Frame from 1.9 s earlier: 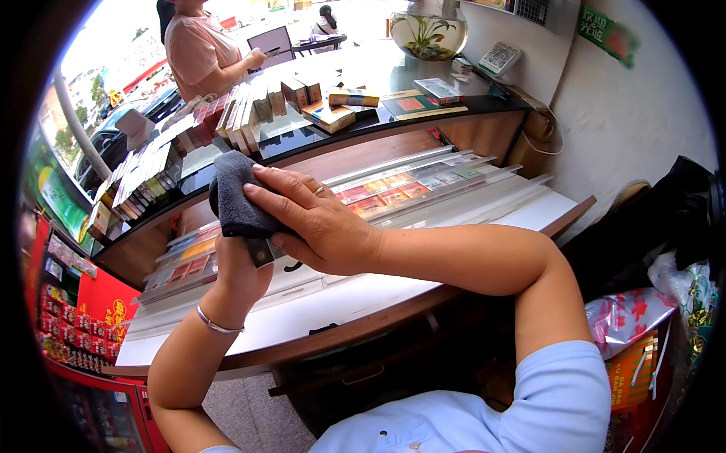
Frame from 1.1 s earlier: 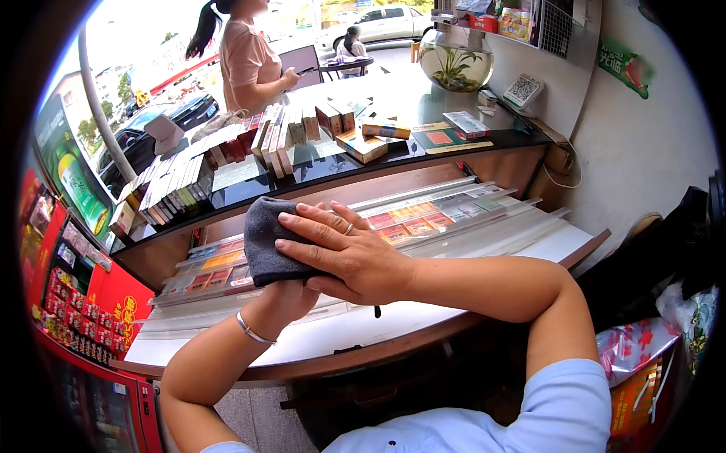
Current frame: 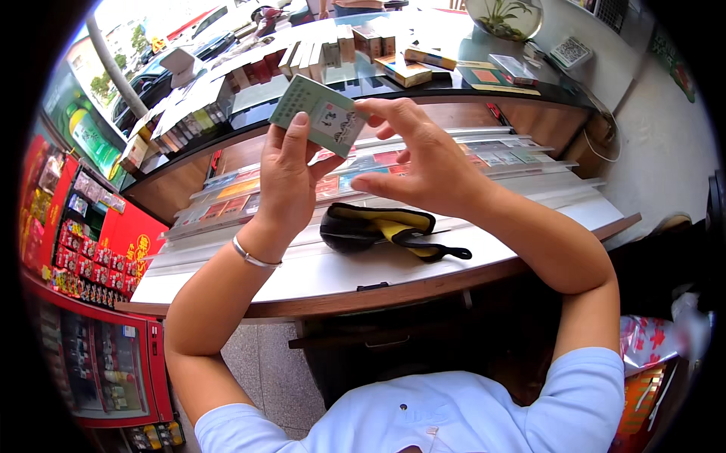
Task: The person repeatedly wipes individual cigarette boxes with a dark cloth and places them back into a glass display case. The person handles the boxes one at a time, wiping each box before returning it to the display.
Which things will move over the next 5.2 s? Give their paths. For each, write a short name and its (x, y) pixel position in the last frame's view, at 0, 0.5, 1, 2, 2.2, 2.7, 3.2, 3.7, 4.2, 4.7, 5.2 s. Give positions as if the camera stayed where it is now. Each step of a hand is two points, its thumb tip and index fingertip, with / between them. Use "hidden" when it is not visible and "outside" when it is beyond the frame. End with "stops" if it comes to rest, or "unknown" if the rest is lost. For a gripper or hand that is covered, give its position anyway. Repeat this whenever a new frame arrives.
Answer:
dark gray and yellow cloth: (374, 229) (374, 229) (394, 235) (397, 235) (399, 233) (372, 240) stops
pale green cigarette box: (321, 116) (413, 124) (544, 157) (532, 159) (539, 158) (538, 159) (534, 159) (534, 160) (533, 159) (535, 160) (525, 154)
left hand: (300, 112)/(312, 107) (364, 176)/(363, 160) (379, 253)/(395, 214) (397, 274)/(411, 247) (397, 276)/(412, 251) (310, 183)/(316, 181) (162, 231)/(156, 236) (166, 232)/(166, 235) stops
right hand: (356, 186)/(359, 109) (420, 141)/(422, 112) (556, 160)/(564, 163) (545, 160)/(541, 158) (559, 159)/(557, 158) (561, 161)/(558, 158) (556, 160)/(552, 156) (554, 163)/(551, 160) (552, 162)/(550, 161) (554, 162)/(556, 159) (540, 156)/(544, 158)

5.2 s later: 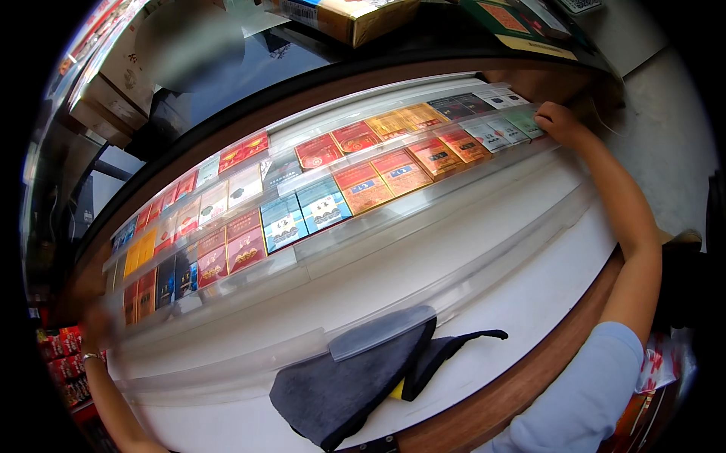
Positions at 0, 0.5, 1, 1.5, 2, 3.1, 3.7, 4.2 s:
left hand: (105, 309)/(104, 317) (121, 293)/(118, 302) (112, 279)/(120, 279) (106, 295)/(113, 293) (136, 279)/(145, 274) (223, 282)/(224, 262) (301, 272)/(304, 216) (300, 285)/(304, 223)
right hand: (537, 119)/(539, 120) (541, 122)/(549, 127) (536, 124)/(540, 126) (534, 122)/(538, 121) (534, 122)/(538, 123) (521, 101)/(525, 104) (458, 141)/(434, 98) (449, 156)/(439, 137)

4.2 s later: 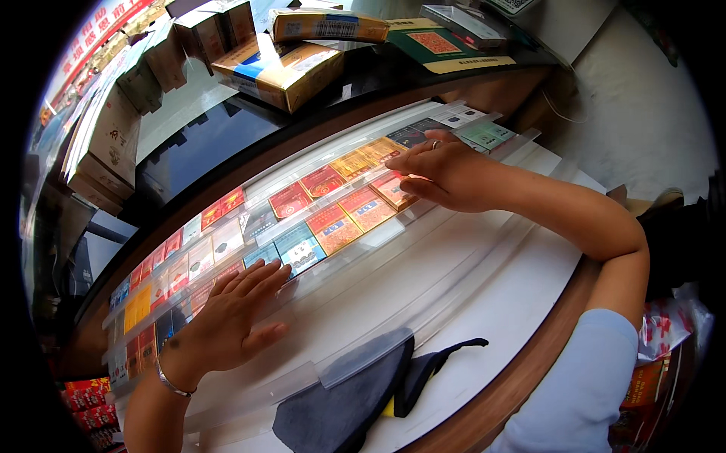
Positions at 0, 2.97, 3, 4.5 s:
left hand: (288, 328)/(282, 271) (118, 383)/(119, 383) (118, 384)/(119, 383) (104, 368)/(99, 357)
right hand: (403, 183)/(392, 167) (509, 127)/(507, 127) (509, 127)/(506, 128) (505, 120)/(498, 115)

